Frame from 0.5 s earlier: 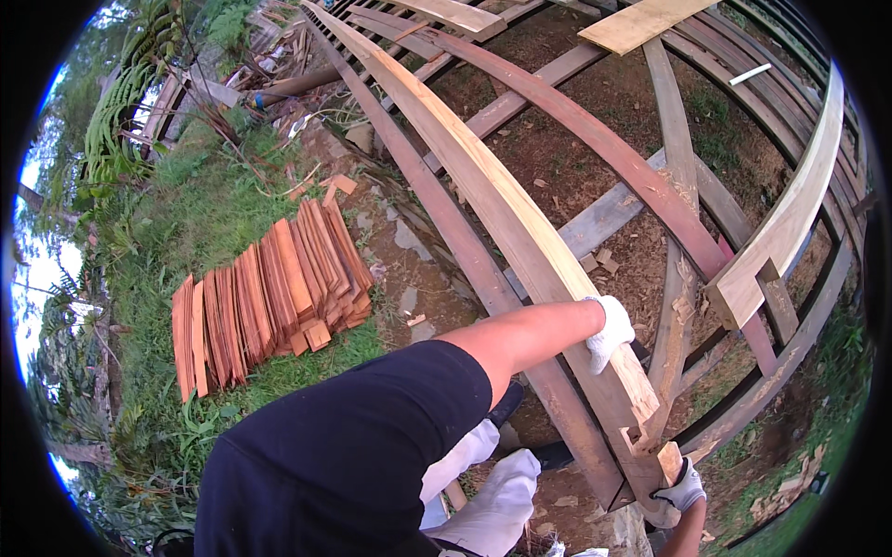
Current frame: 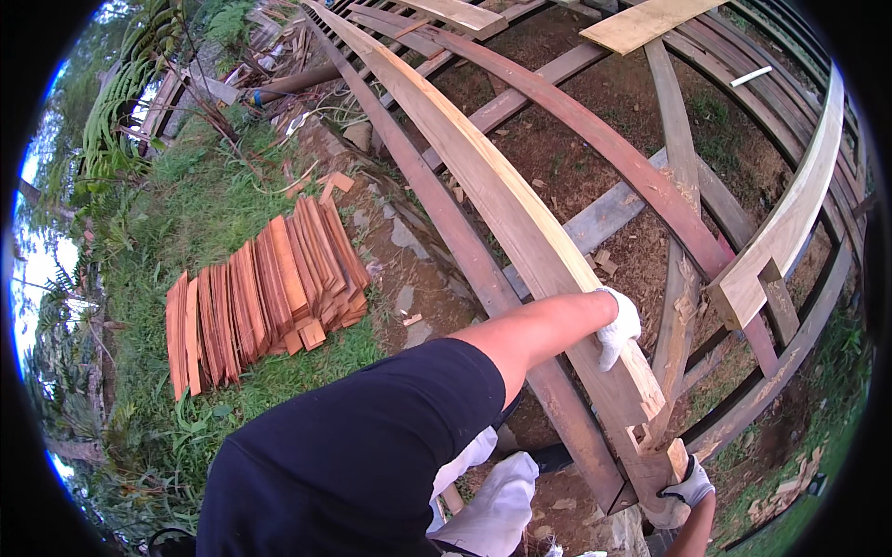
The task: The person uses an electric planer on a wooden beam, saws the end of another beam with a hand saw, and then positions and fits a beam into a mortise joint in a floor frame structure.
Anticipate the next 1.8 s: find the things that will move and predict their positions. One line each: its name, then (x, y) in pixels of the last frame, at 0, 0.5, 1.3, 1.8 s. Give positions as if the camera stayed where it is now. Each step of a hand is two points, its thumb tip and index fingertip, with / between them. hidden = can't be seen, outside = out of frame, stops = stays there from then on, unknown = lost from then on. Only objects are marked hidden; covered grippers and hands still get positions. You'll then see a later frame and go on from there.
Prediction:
long pale wooden beam with notched end: (513, 216) (510, 221) (466, 196) (464, 188)
left hand: (598, 366)/(620, 343) (594, 368)/(617, 345) (568, 383)/(593, 366) (565, 385)/(594, 365)
right hand: (657, 496)/(680, 454) (655, 497)/(680, 459) (625, 497)/(655, 480) (626, 496)/(654, 482)

